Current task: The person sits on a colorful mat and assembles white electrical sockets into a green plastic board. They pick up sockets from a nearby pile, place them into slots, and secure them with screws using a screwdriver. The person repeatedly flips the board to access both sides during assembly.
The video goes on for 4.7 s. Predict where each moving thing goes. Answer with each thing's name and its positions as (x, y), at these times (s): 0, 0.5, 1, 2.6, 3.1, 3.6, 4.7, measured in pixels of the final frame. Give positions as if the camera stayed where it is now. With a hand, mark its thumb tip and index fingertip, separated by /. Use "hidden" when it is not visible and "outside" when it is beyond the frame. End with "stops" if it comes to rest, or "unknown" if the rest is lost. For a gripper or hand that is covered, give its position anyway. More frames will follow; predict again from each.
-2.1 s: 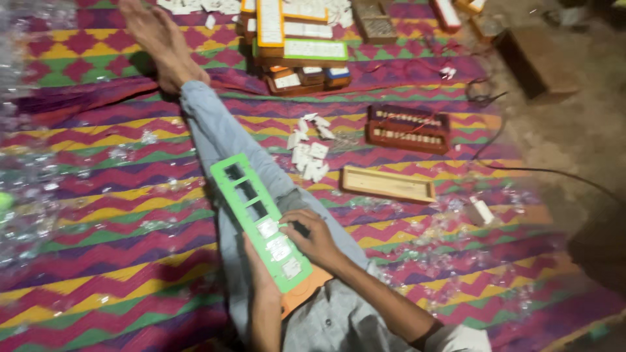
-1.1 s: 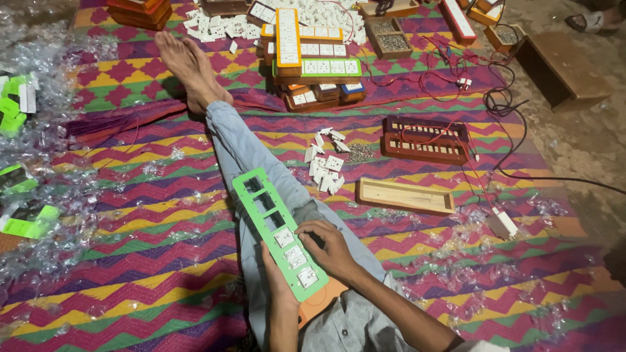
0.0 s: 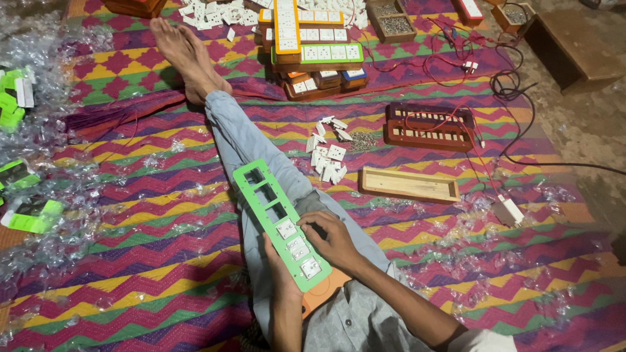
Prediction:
green plastic socket board: (283, 224) (282, 223) (283, 224) (311, 236) (312, 235) stops
left hand: (265, 236)/(289, 224) (265, 235)/(289, 223) (265, 236)/(289, 224) (318, 251)/(309, 234) (323, 251)/(316, 237) (325, 255)/(316, 240) (324, 248)/(319, 238)
right hand: (304, 229)/(301, 223) (304, 229)/(301, 223) (304, 229)/(301, 223) (339, 286)/(335, 254) (361, 182)/(362, 186) (355, 155)/(350, 151) (357, 242)/(354, 239)

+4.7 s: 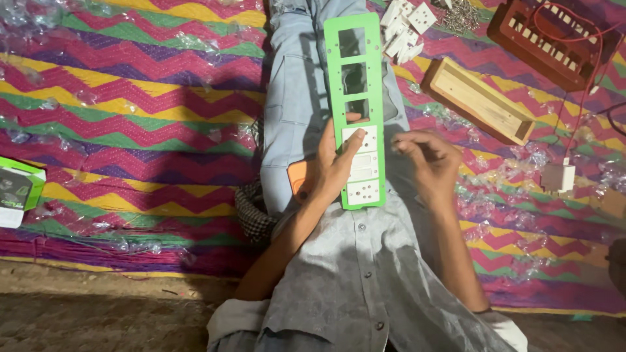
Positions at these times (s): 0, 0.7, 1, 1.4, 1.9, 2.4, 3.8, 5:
green plastic socket board: (357, 111) (360, 112) (357, 115) (358, 116) (356, 116) (355, 116) (345, 112) (345, 180)
orange phone: (300, 179) (300, 179) (300, 179) (300, 179) (300, 179) (300, 179) (300, 179) (365, 151)
small metal screw: (395, 146) (369, 139) (370, 135) (367, 130) (364, 128) (366, 128) hidden hidden
left hand: (361, 134)/(358, 120) (364, 135)/(359, 121) (360, 132)/(357, 119) (357, 126)/(356, 115) (355, 123)/(354, 112) (352, 122)/(353, 111) (347, 136)/(336, 103) (340, 215)/(352, 170)
right hand: (401, 142)/(399, 138) (373, 146)/(379, 139) (372, 139)/(374, 140) (372, 132)/(390, 138) (368, 127)/(390, 134) (370, 132)/(372, 135) (358, 150)/(374, 122) (395, 174)/(380, 168)

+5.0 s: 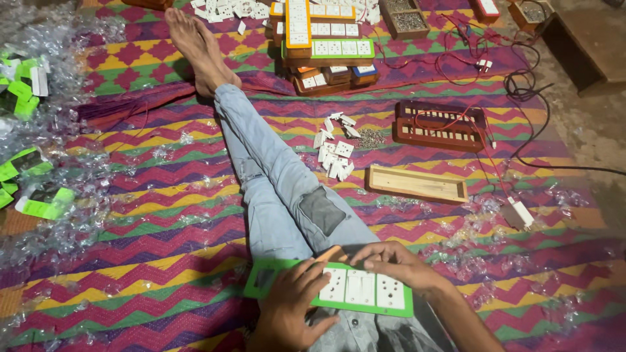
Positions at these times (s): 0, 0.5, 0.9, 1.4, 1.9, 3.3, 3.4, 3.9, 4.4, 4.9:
green plastic socket board: (328, 286) (336, 286) (335, 289) (339, 291) (284, 253) (294, 238) (293, 237) (294, 237) stops
orange phone: (328, 256) (323, 264) (319, 272) stops
left hand: (335, 321)/(327, 275) (328, 308)/(316, 259) (332, 322)/(338, 273) (333, 339)/(321, 281) (277, 279)/(316, 265) (280, 258)/(308, 238) (280, 257)/(307, 238) (281, 256)/(308, 238) (285, 256)/(315, 238) (286, 256)/(320, 241)
right hand: (365, 266)/(355, 266) (395, 264)/(383, 261) (404, 260)/(384, 264) (395, 208)/(377, 231) (361, 162)/(361, 158) (316, 228)/(313, 222) (312, 228)/(309, 222) stops

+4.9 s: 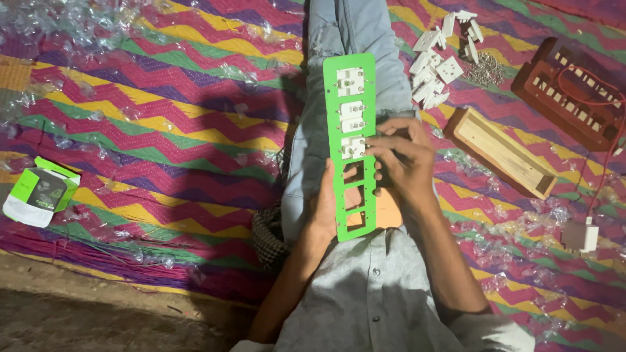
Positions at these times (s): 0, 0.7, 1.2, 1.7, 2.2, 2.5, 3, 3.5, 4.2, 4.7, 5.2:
left hand: (327, 160)/(368, 160) (324, 154)/(366, 155) (325, 157)/(368, 157) (325, 158)/(372, 163) (329, 160)/(376, 166) (330, 161)/(372, 166) (329, 159)/(367, 157) (331, 153)/(369, 152) (333, 151)/(371, 150) (334, 150)/(364, 147) (328, 150)/(357, 144)
right hand: (372, 150)/(369, 137) (359, 170)/(361, 154) (361, 169)/(367, 140) (360, 168)/(367, 145) (376, 154)/(374, 142) (377, 157)/(374, 143) (374, 155)/(375, 148) (376, 149)/(374, 136) (376, 148)/(376, 144) (373, 141)/(375, 145) (367, 139)/(370, 145)

